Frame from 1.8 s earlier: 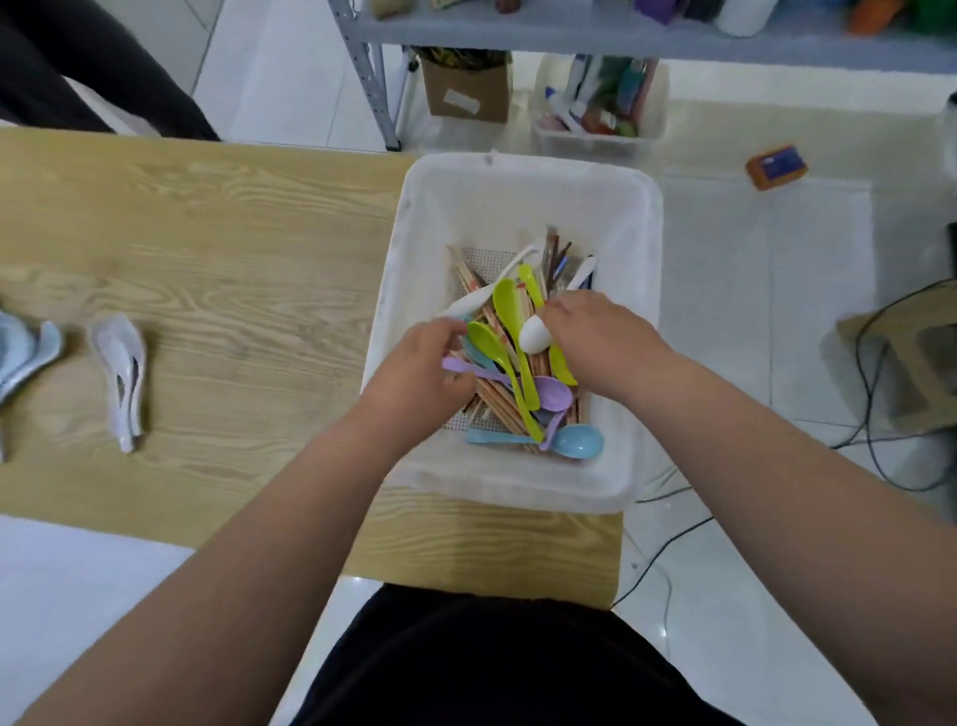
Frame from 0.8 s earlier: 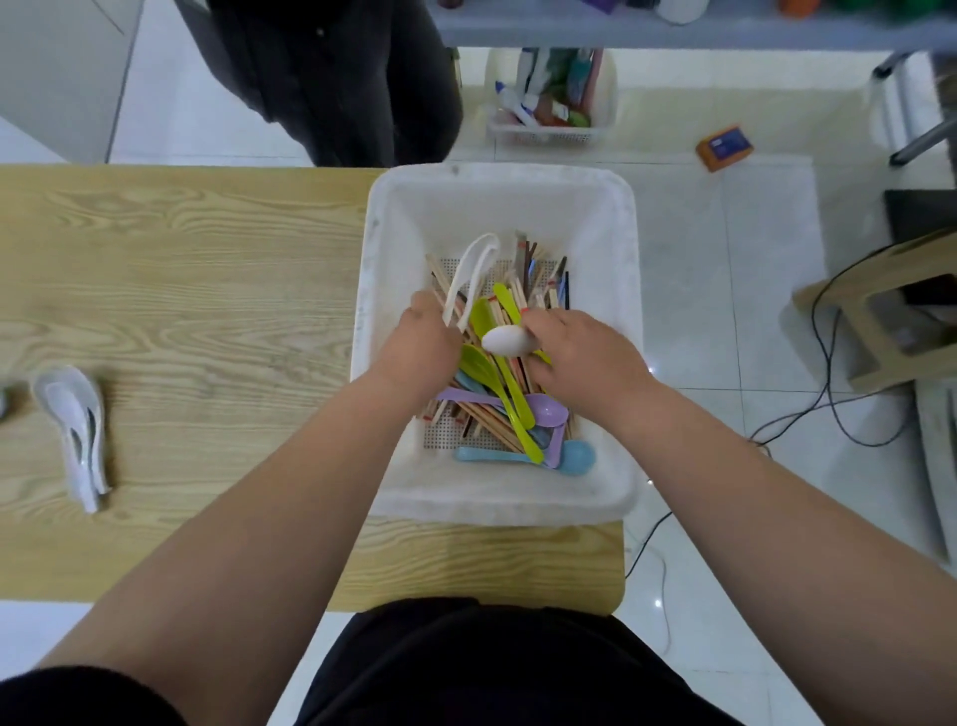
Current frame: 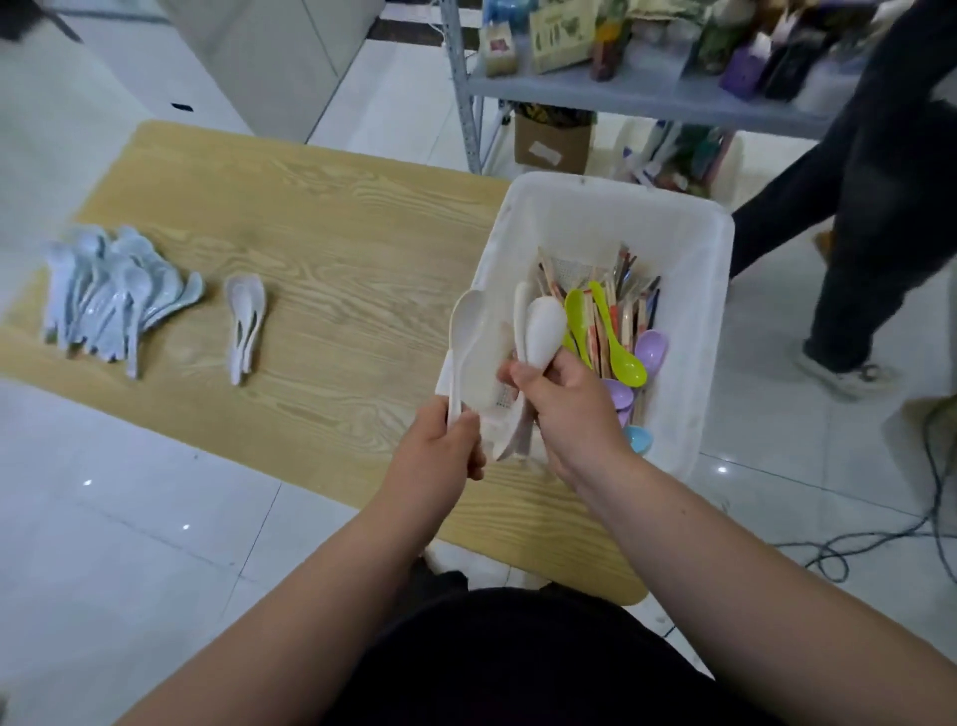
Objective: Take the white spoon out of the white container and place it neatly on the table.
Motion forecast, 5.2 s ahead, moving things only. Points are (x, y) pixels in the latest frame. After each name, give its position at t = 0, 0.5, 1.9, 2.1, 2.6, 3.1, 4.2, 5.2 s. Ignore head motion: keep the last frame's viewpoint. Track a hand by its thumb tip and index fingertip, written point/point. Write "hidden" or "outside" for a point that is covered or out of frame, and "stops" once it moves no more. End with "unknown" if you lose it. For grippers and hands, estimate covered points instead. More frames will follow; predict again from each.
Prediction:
white spoon: (464, 337) (249, 417) (282, 310) (271, 305) (256, 324) stops
white spoon: (538, 344) (270, 483) (295, 313) (281, 311) (267, 325) stops
lime green spoons: (601, 335) (601, 335) (601, 335) (601, 335) (601, 335) (601, 335) (601, 335) (583, 354)
left hand: (469, 418)/(473, 427) (252, 472)/(258, 481) (212, 342)/(222, 332) (215, 340)/(234, 324) (189, 349)/(213, 332) (311, 408)/(324, 387) (517, 405)/(527, 389) (537, 340)/(542, 336)
right hand: (505, 361)/(506, 358) (288, 447)/(270, 449) (275, 331)/(295, 324) (267, 330)/(284, 324) (230, 363)/(259, 348) (342, 440)/(359, 412) (566, 414)/(557, 396) (608, 402)/(602, 397)

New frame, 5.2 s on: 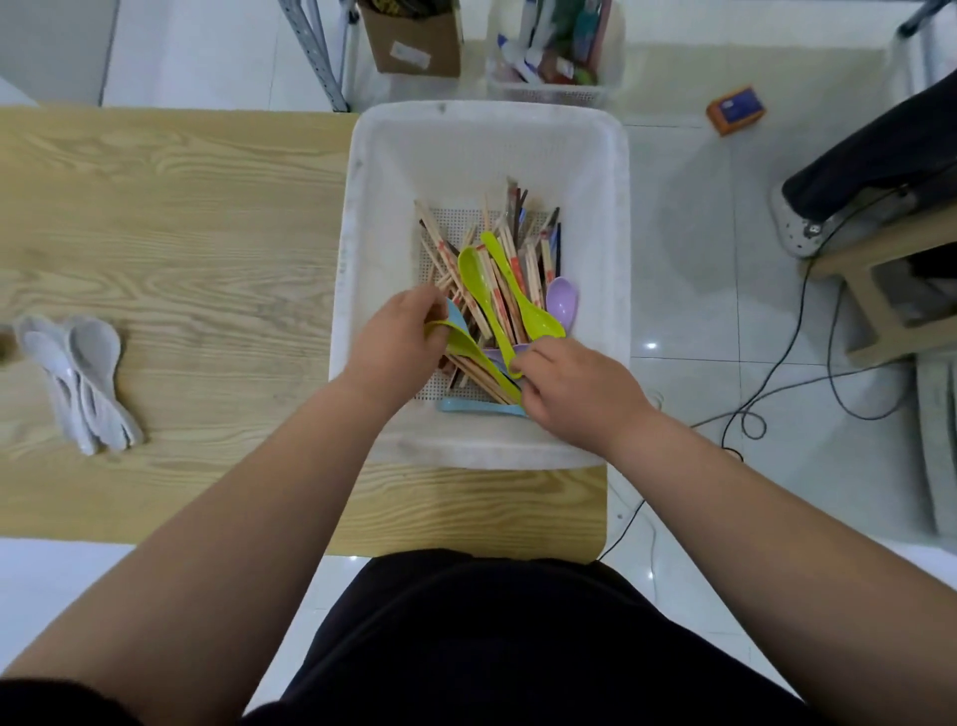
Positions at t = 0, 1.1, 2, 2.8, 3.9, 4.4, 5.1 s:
lime green spoons: (490, 329) (397, 347) (401, 370) (422, 530) (178, 394) (216, 363) (211, 369)
purple spoon: (496, 356) (496, 356) (496, 356) (496, 356) (496, 356) (496, 356) (492, 379)
left hand: (435, 326)/(439, 320) (399, 306)/(392, 295) (386, 329)/(377, 298) (385, 500)/(374, 486) (181, 421)/(183, 403) (175, 411)/(191, 382) (255, 416)/(286, 360)
right hand: (528, 378)/(522, 370) (454, 400)/(435, 373) (503, 346)/(490, 347) (401, 523)/(427, 505) (162, 440)/(176, 452) (222, 420)/(255, 380) (351, 411)/(352, 366)

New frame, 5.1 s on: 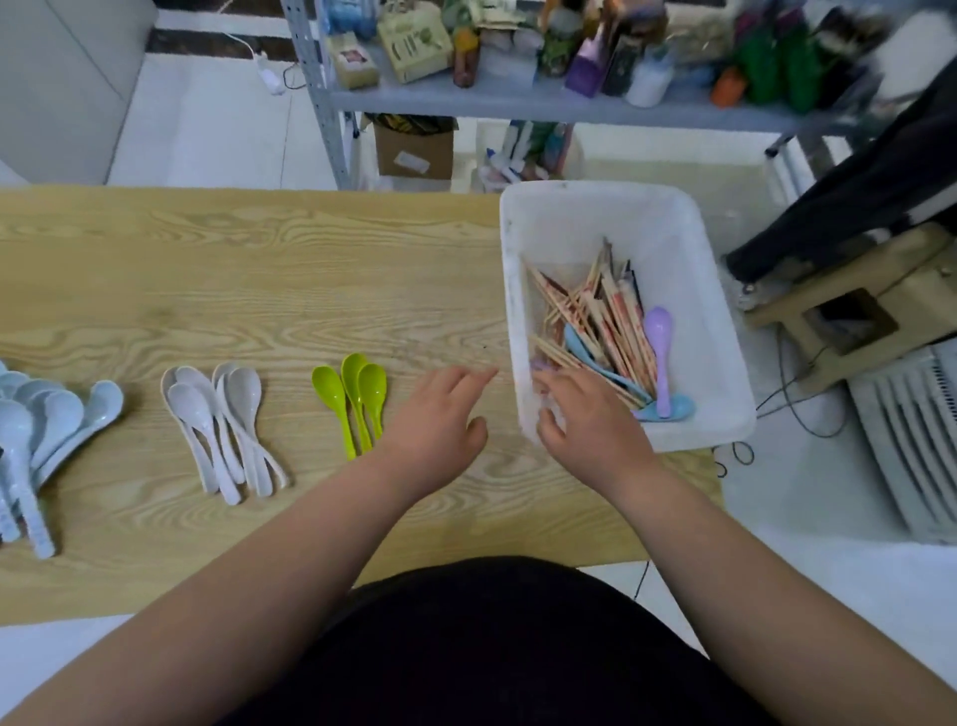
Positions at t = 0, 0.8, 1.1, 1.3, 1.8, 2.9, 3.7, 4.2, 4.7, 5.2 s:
purple spoon: (608, 405) (608, 414) (618, 343) (566, 350) (558, 369) (540, 361) (543, 358) (547, 365) (521, 368) (374, 387)
purple spoon: (659, 346) (659, 346) (659, 346) (659, 346) (659, 346) (659, 346) (660, 331) (644, 325) (552, 368) (408, 389)
blue spoon: (592, 361) (592, 361) (609, 366) (586, 353) (587, 353) (560, 386) (564, 394) (566, 386) (532, 376) (391, 390)
blue spoon: (665, 409) (665, 409) (665, 409) (665, 409) (665, 409) (641, 374) (575, 379) (586, 379) (547, 378) (398, 390)
left hand: (477, 420)/(484, 375) (626, 405)/(599, 407) (624, 349)/(618, 364) (598, 339)/(583, 346) (586, 353)/(597, 354) (572, 372)/(581, 372) (591, 386)/(581, 384) (589, 390)/(587, 375) (569, 378)/(576, 373) (408, 419)/(416, 397)
right hand: (547, 412)/(539, 376) (687, 415)/(671, 414) (664, 389)/(637, 378) (648, 383)/(625, 376) (633, 388)/(609, 354) (638, 380)/(634, 376) (676, 389)/(656, 377) (699, 357)/(683, 337) (598, 424)/(599, 384) (428, 427)/(417, 408)

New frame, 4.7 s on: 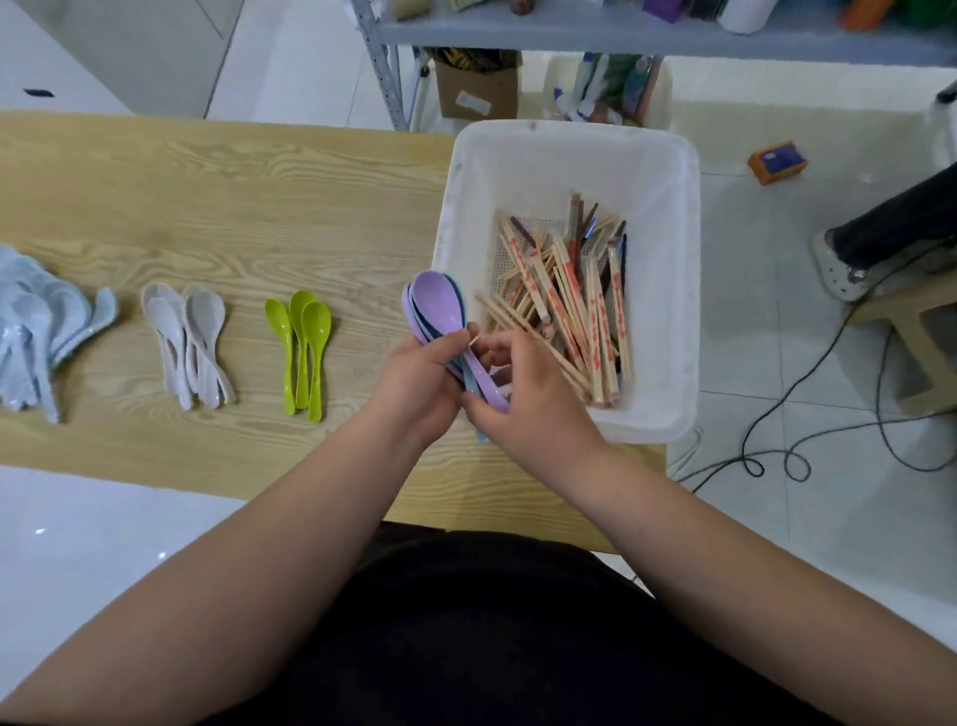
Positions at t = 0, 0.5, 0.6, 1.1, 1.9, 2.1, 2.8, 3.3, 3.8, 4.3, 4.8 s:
purple spoon: (417, 322) (280, 322) (259, 324) (267, 315) stops
purple spoon: (452, 326) (310, 328) (304, 326) (339, 325) (331, 303) (339, 316) stops
blue spoon: (432, 332) (296, 327) (282, 325) (332, 313) (324, 300) stops
blue spoon: (440, 335) (267, 325) (257, 323) (318, 306) (322, 295) (327, 303) stops
bunch of wooden chopsticks: hidden hidden hidden hidden hidden hidden hidden (538, 327) (538, 327) (549, 306) (567, 298)
left hand: (466, 339)/(474, 335) (306, 357)/(318, 338) (287, 355)/(295, 339) (277, 360)/(274, 336) (254, 360)/(266, 327) (236, 383)/(237, 342) (209, 385)/(220, 347) (316, 407)/(348, 379) (515, 393)/(525, 373) (561, 308)/(549, 302) (591, 302)/(524, 268)
right hand: (467, 390)/(482, 349) (312, 367)/(314, 348) (310, 367)/(306, 353) (326, 372)/(335, 352) (300, 383)/(323, 333) (271, 384)/(273, 326) (273, 396)/(277, 349) (375, 405)/(381, 382) (611, 400)/(599, 383) (592, 398)/(592, 402) (589, 400)/(593, 405)

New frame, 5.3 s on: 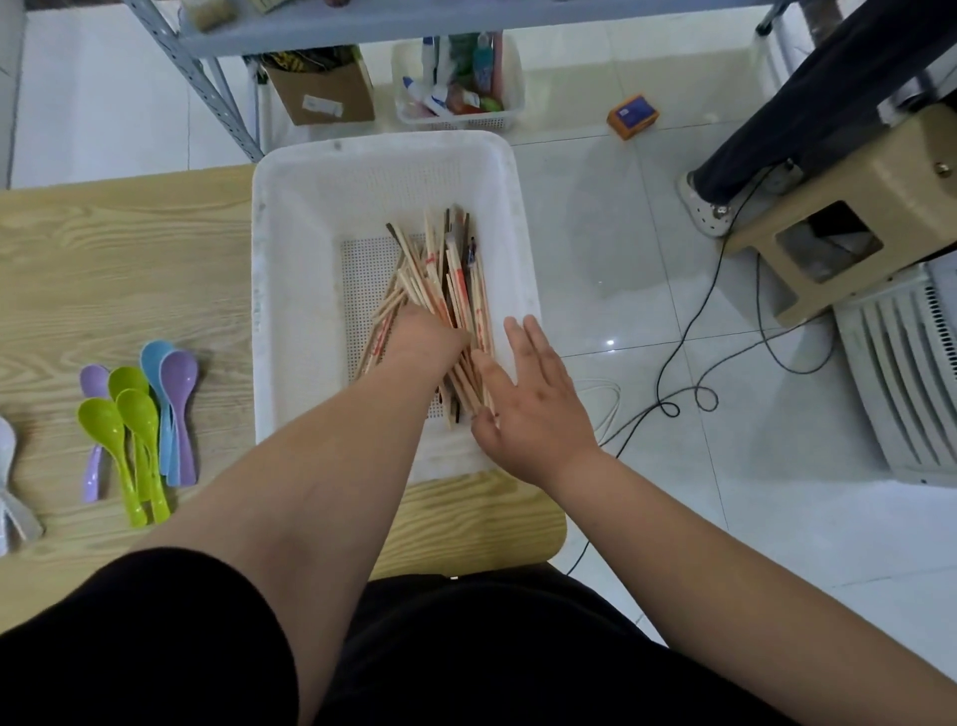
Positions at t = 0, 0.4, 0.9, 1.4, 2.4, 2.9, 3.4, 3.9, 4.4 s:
white plastic basket: (395, 307) (398, 307) (404, 310) (407, 312) (411, 316) (404, 313) (403, 311) (408, 313) (413, 315)
bunch of wooden chopsticks: (434, 322) (408, 325) (349, 363) (226, 462) (257, 502) (253, 434) stops
bunch of wooden chopsticks: hidden hidden (406, 315) (406, 315) (406, 315) (409, 303) (417, 312) (368, 326) (189, 437)
left hand: (466, 333)/(434, 326) (422, 322)/(411, 320) (364, 357)/(358, 353) (233, 469)/(227, 460) (253, 402)/(231, 361) (413, 331)/(357, 297) (416, 337)/(401, 347) (374, 350)/(375, 362) (198, 453)/(200, 469)
right hand: (487, 408)/(485, 353) (470, 419)/(481, 383) (457, 437)/(466, 397) (441, 429)/(462, 431) (470, 418)/(481, 402) (481, 424)/(482, 406) (482, 422)/(487, 409) (484, 417)/(493, 408) (454, 424)/(469, 431)

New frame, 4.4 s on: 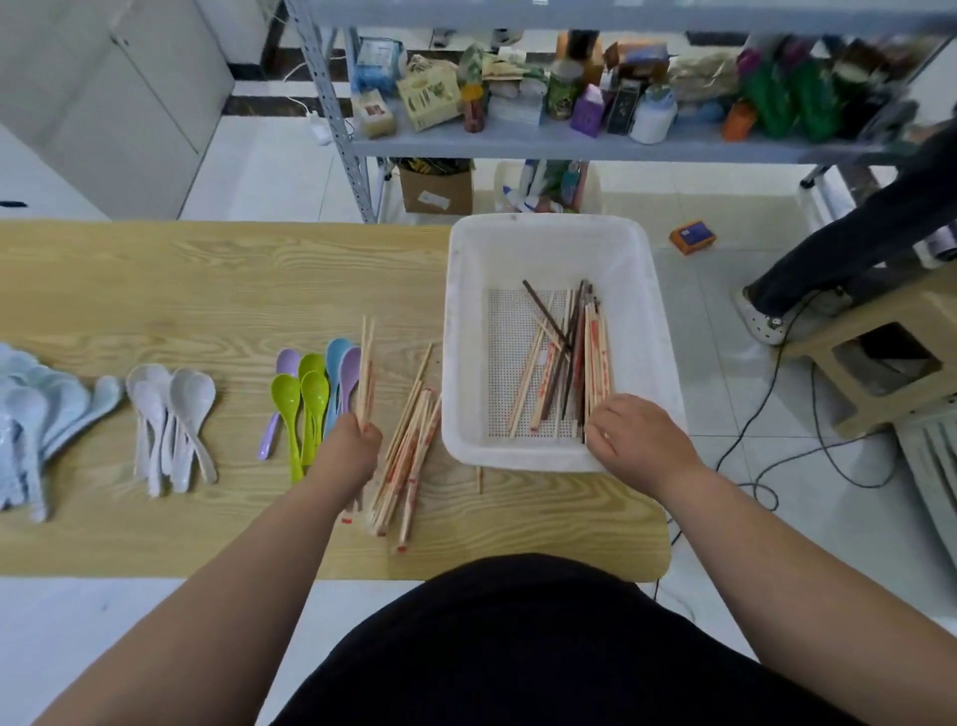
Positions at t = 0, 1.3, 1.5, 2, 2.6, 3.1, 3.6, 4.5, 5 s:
bunch of light and dark chopsticks: (589, 352) (589, 352) (591, 352) (576, 343) (425, 364) (381, 433) (389, 429) (436, 375) (436, 375)
left hand: (370, 424)/(368, 439) (590, 378)/(556, 359) (607, 379)/(556, 349) (572, 368)/(561, 367) (441, 369)/(436, 369) (392, 448)/(372, 429) (397, 457)/(389, 415) (597, 370)/(541, 339) (551, 376)/(533, 364)
right hand: (593, 426)/(595, 440) (628, 425)/(616, 407) (627, 426)/(617, 408) (628, 428)/(619, 415) (558, 429)/(563, 431) (565, 432)/(577, 450) (566, 425)/(573, 435) (619, 426)/(611, 408) (616, 428)/(611, 415)

